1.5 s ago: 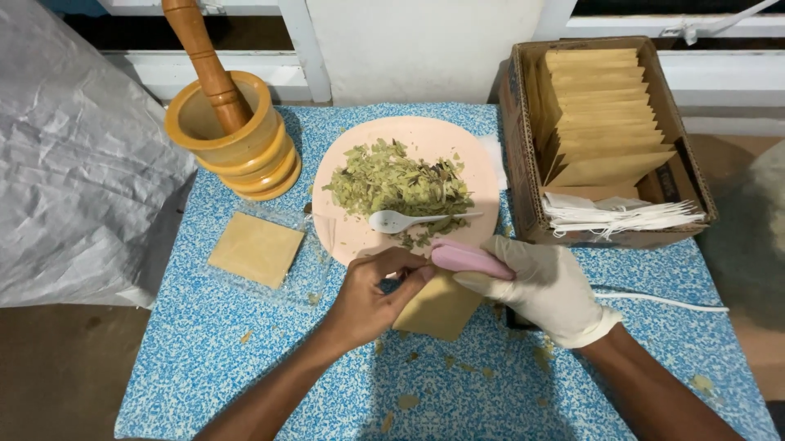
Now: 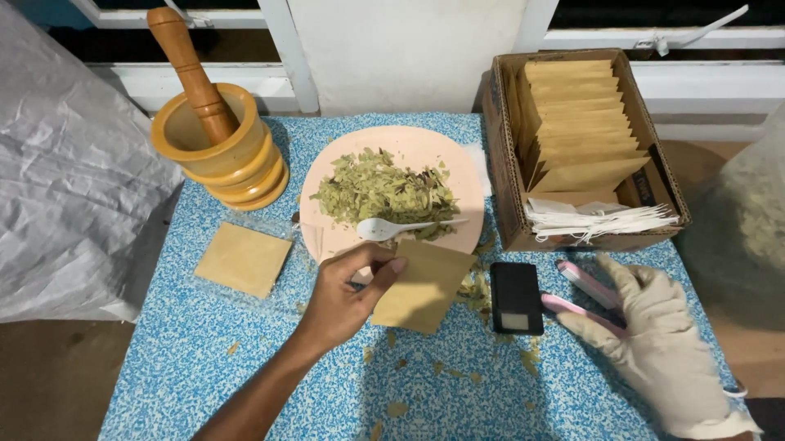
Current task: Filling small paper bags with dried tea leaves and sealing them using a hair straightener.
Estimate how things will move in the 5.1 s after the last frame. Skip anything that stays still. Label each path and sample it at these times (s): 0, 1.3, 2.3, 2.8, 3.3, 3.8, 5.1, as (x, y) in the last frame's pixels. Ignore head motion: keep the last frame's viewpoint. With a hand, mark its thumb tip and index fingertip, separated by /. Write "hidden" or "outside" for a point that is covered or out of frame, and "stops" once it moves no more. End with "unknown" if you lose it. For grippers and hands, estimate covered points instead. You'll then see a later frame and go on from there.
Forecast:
pink hair straightener: (601, 312) (626, 323) stops
brown paper pouch: (423, 287) (541, 197) (587, 179) (585, 183) (585, 181) (582, 183) (577, 181)
left hand: (399, 269)/(404, 266) (484, 189)/(487, 186) (565, 168)/(560, 161) (541, 165)/(572, 148) (537, 158)/(569, 142) (549, 159)/(570, 136) (525, 179)/(533, 171)
right hand: (567, 323)/(603, 257) (560, 193)/(552, 136) (609, 172)/(598, 164) (607, 179)/(617, 156) (626, 170)/(618, 148) (613, 173)/(620, 148) (589, 182)/(604, 156)

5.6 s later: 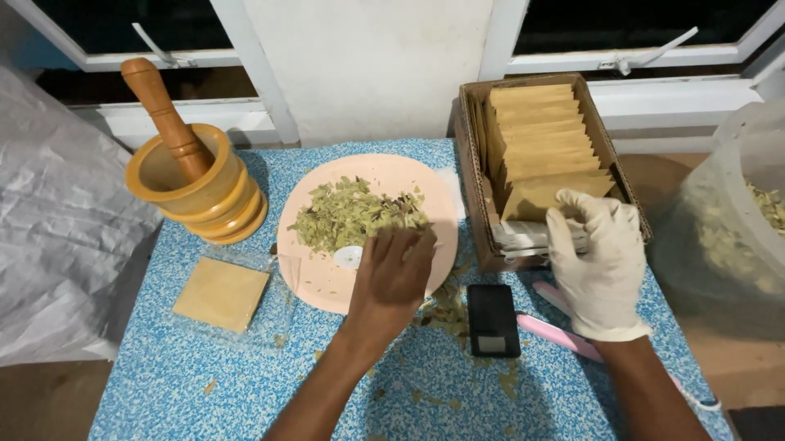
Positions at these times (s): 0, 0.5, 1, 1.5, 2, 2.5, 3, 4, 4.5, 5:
white tea bag with string: hidden hidden hidden hidden hidden hidden hidden (525, 221) (527, 218) (542, 194)
left hand: (430, 248)/(431, 240) (421, 263)/(435, 252) (433, 289)/(452, 266) (447, 279)/(459, 256) (498, 223)/(498, 236) (498, 210)/(503, 213) (493, 235)/(498, 234) (519, 212)/(511, 215) (526, 224)/(513, 216) (521, 184)/(520, 187)
right hand: (553, 214)/(565, 198) (550, 222)/(557, 204) (653, 202)/(697, 189) (642, 201)/(665, 186) (524, 235)/(524, 220) (533, 234)/(527, 208) (535, 231)/(534, 221) (540, 234)/(534, 212) (547, 223)/(544, 217) (611, 204)/(659, 182)

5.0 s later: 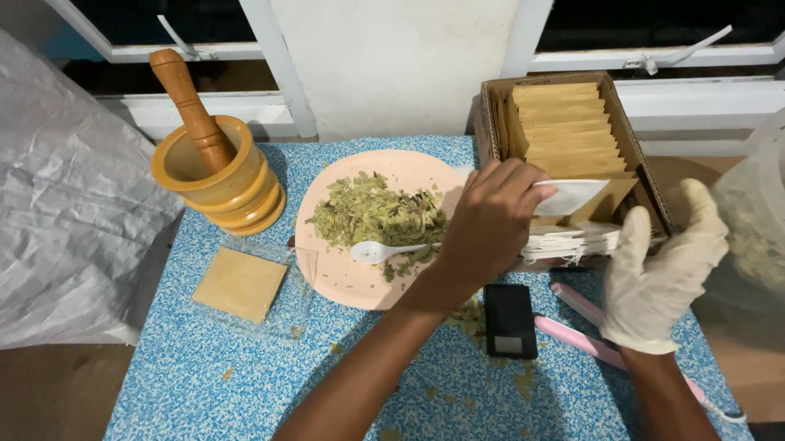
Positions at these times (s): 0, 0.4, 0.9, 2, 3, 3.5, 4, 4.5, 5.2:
white tea bag with string: (569, 196) (533, 236) (458, 253) (453, 265) (455, 267) (455, 270) (462, 264) (463, 269) (469, 268)
left hand: (547, 186)/(546, 189) (513, 233)/(513, 230) (441, 251)/(444, 245) (438, 263)/(442, 246) (435, 262)/(442, 253) (436, 262)/(436, 257) (445, 265)/(442, 268) stops
right hand: (642, 209)/(694, 187) (554, 238)/(561, 215) (451, 270)/(447, 255) (465, 286)/(472, 272) (461, 288)/(471, 286) (450, 297)/(455, 281) (438, 303)/(441, 284) (451, 310)/(449, 282) (446, 306)/(448, 284)

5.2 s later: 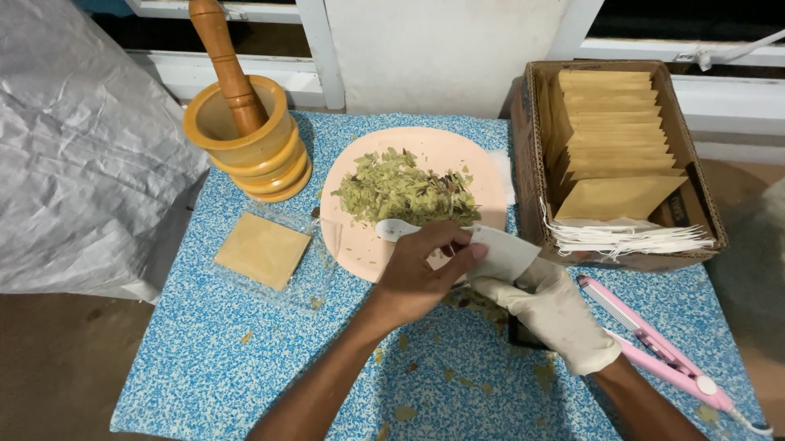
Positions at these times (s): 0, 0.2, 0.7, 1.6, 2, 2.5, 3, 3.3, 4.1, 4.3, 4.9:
white tea bag with string: (502, 255) (500, 252) (489, 243) (494, 248) (498, 254) (490, 257) (448, 251) (409, 248) (370, 227) (375, 236) (412, 237)
left hand: (480, 251)/(476, 251) (477, 248)/(475, 250) (468, 242)/(461, 248) (473, 246)/(468, 250) (478, 255)/(481, 243) (479, 251)/(474, 245) (438, 246)/(439, 231) (402, 242)/(400, 237) (364, 222)/(362, 221) (369, 226)/(368, 226) (398, 229)/(401, 225)
right hand: (473, 291)/(476, 270) (478, 285)/(477, 261) (554, 246)/(542, 245) (581, 231)/(598, 209) (495, 274)/(510, 232) (489, 278)/(495, 242) (464, 262)/(456, 240) (421, 246)/(410, 236) (369, 230)/(371, 207) (378, 234)/(371, 225) (428, 240)/(420, 226)

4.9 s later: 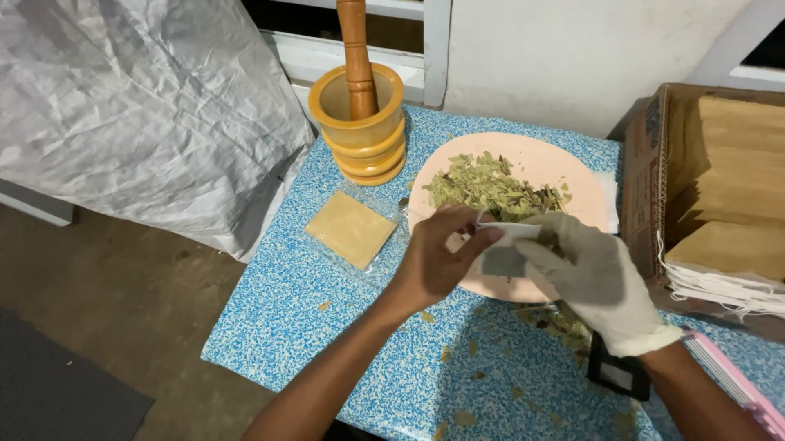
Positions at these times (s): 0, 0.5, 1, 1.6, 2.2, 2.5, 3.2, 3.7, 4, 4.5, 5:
white tea bag with string: (507, 246) (515, 240) (497, 230) (485, 227) (488, 231) (491, 229) (556, 262) (605, 260) (604, 269) (581, 255) (585, 259)
left hand: (496, 235)/(498, 232) (502, 230)/(487, 247) (483, 220)/(473, 227) (481, 217)/(476, 213) (480, 219)/(476, 210) (461, 204)/(458, 196) (531, 242)/(538, 235) (587, 238)/(592, 233) (583, 250)/(583, 241) (558, 248)/(563, 239) (566, 254)/(568, 241)
right hand: (524, 252)/(516, 236) (521, 252)/(508, 229) (509, 261)/(494, 244) (461, 253)/(451, 226) (498, 226)/(497, 217) (499, 223)/(499, 211) (564, 246)/(566, 231) (612, 256)/(623, 235) (605, 255)/(608, 239) (694, 352)/(724, 333) (677, 412)/(727, 346)

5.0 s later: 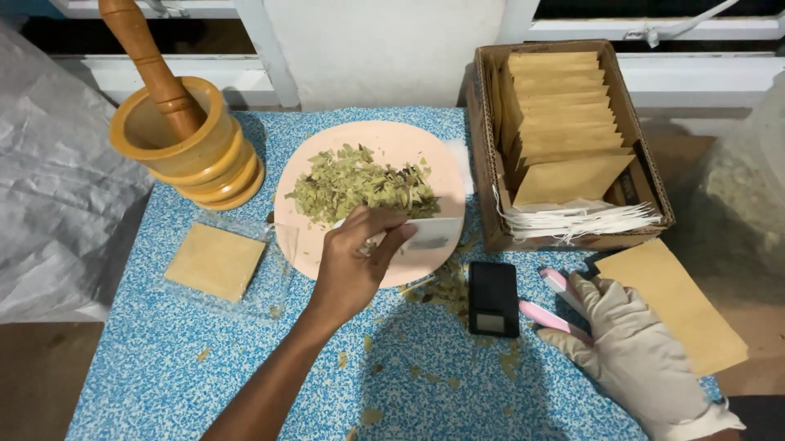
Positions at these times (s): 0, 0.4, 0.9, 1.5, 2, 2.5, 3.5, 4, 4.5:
pink hair straightener: (574, 315) (571, 321) (529, 268) (456, 240) (453, 246) (448, 256) stops
white tea bag with string: (429, 234) (431, 236) (424, 235) (416, 239) (421, 247) (418, 261) (420, 269) (421, 270) (429, 272)
left hand: (411, 234)/(412, 221) (410, 233)/(413, 223) (403, 230)/(408, 217) (401, 230)/(406, 215) (408, 239)/(416, 223) (419, 250)/(423, 230) (423, 260)/(419, 217) (426, 257)/(415, 206) (430, 270)/(431, 221)
right hand: (550, 340)/(572, 270) (543, 335)/(561, 280) (564, 296)/(523, 220) (450, 260)/(445, 211) (443, 264)/(439, 212) (436, 274)/(439, 221) (442, 275)/(445, 241) (438, 272)/(442, 245) (447, 274)/(454, 265)

